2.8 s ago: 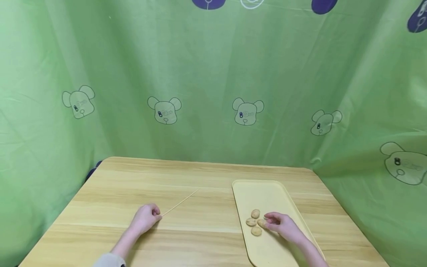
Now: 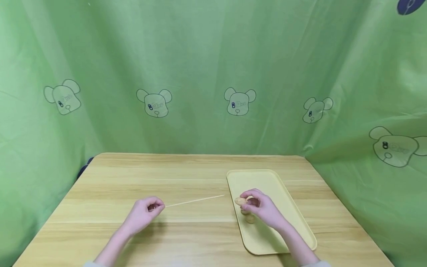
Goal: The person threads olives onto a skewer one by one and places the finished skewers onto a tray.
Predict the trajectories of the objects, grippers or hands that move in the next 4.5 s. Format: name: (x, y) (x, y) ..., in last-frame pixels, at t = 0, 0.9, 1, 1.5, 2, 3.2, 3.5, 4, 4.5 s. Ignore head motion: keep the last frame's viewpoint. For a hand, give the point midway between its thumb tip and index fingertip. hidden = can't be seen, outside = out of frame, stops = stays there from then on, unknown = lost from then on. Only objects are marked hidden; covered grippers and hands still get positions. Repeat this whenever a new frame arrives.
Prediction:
thin wooden skewer: (187, 202) (193, 205) (193, 205) (194, 206) (195, 205) (198, 203) (202, 204) stops
left hand: (176, 207) (180, 208) (180, 208) (180, 208) (180, 206) (185, 204) (187, 205) stops

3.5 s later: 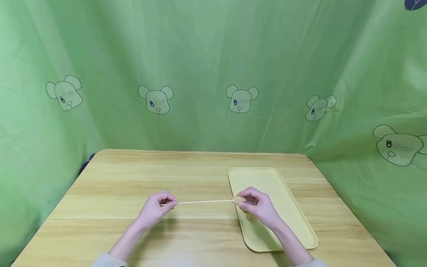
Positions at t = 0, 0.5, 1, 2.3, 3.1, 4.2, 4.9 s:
thin wooden skewer: (204, 202) (204, 202) (205, 203) (206, 197) (208, 197) (211, 199) (213, 200)

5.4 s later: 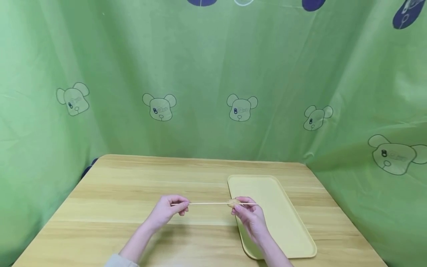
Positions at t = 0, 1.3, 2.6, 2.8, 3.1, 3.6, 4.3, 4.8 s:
thin wooden skewer: (214, 203) (215, 206) (213, 205) (213, 205) (214, 206) (215, 207) (218, 209) (220, 210)
yellow-brown olive: (234, 203) (231, 208) (223, 206) (222, 206) (220, 206) (218, 207) (216, 209) (213, 210)
left hand: (201, 203) (199, 204) (199, 204) (199, 204) (200, 205) (204, 206) (205, 208) (207, 209)
right hand: (246, 201) (243, 207) (235, 205) (234, 205) (232, 205) (230, 205) (227, 207) (225, 208)

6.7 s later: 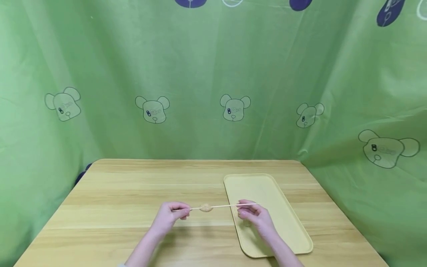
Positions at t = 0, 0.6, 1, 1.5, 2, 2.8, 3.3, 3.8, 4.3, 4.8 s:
thin wooden skewer: (213, 207) (209, 208) (210, 208) (210, 209) (208, 209) (201, 213) stops
yellow-brown olive: (206, 208) (201, 209) (203, 209) (203, 210) (200, 211) (195, 214) stops
yellow-brown olive: (248, 222) (248, 222) (248, 221) (249, 220) (250, 214) (245, 209) stops
left hand: (201, 209) (196, 210) (198, 210) (198, 211) (196, 213) (190, 216) (189, 217) (188, 216) (190, 216) (192, 216)
right hand: (250, 206) (263, 214) (259, 219) (257, 218) (258, 211) (255, 208) stops

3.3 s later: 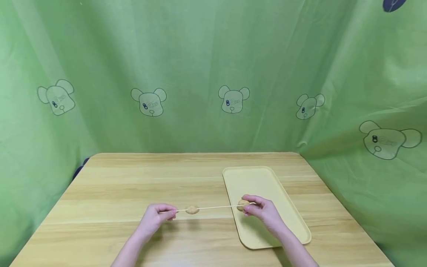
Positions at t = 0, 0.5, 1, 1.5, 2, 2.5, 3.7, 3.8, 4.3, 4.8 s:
thin wooden skewer: (199, 208) (199, 208) (201, 207) (202, 207) (205, 206) (207, 205) (208, 204) stops
yellow-brown olive: (192, 210) (192, 210) (193, 209) (195, 209) (197, 208) (199, 207) stops
yellow-brown olive: (244, 204) (243, 205) (244, 204) (244, 203) (244, 203) (243, 202) (239, 200) stops
left hand: (188, 211) (187, 210) (189, 210) (191, 210) (193, 208) stops

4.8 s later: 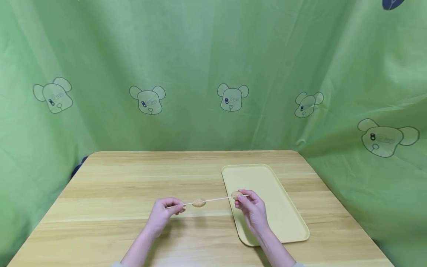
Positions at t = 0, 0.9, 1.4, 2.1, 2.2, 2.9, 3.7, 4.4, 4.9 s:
yellow-brown olive: (237, 195) (232, 194) (229, 195) (225, 196) (225, 196) (221, 197) stops
right hand: (249, 193) (243, 192) (240, 193) (236, 194) (236, 194) (233, 195) stops

